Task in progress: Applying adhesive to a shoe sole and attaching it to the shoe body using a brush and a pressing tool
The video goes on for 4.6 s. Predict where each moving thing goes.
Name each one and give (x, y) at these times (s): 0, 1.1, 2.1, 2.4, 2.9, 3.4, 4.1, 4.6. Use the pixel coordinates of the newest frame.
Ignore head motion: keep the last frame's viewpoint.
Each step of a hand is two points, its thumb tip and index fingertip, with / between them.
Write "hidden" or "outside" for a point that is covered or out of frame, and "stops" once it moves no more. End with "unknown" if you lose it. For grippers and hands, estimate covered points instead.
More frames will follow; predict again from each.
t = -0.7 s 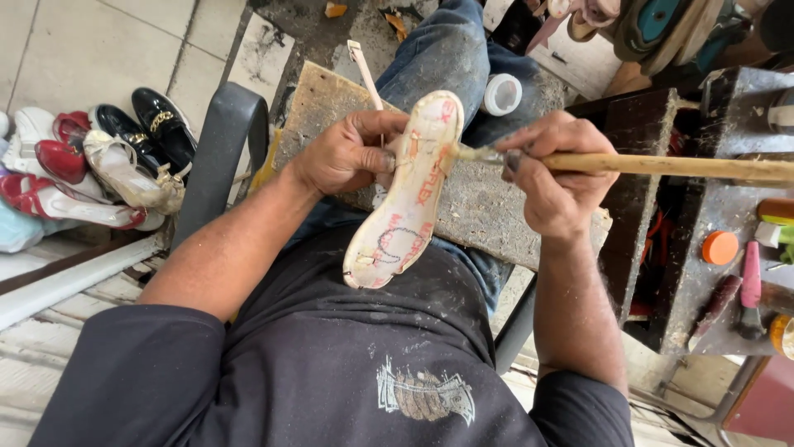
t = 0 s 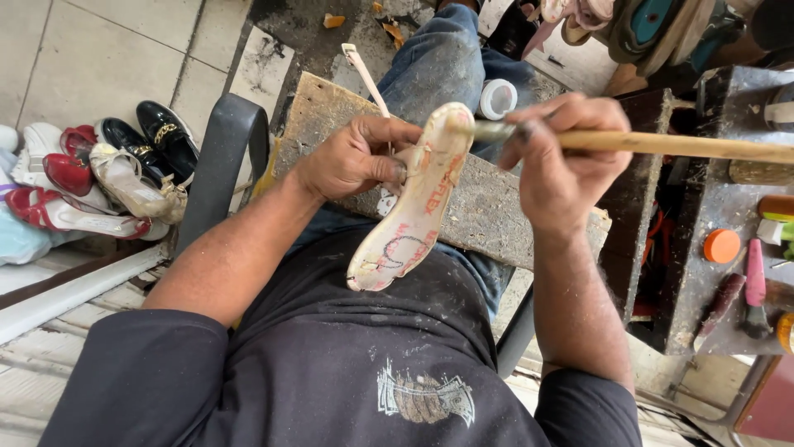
pale pink strappy sandal: (419, 199) (407, 191) (417, 203) (413, 204) (408, 202) (410, 190) (394, 185) (396, 183)
long wooden-handled glue brush: (627, 142) (543, 291) (588, 184) (606, 146) (608, 179) (628, 191) (630, 101) (590, 184)
left hand: (404, 176)/(425, 136) (399, 164)/(423, 135) (408, 183)/(429, 137) (408, 185)/(430, 139) (397, 185)/(417, 137) (399, 166)/(414, 123) (372, 182)/(373, 157) (350, 245)/(384, 207)
right hand: (528, 123)/(553, 135) (420, 235)/(427, 252) (476, 152)/(507, 168) (506, 121)/(533, 136) (513, 163)/(539, 177) (530, 185)/(547, 188) (524, 101)/(522, 97) (576, 188)/(559, 182)

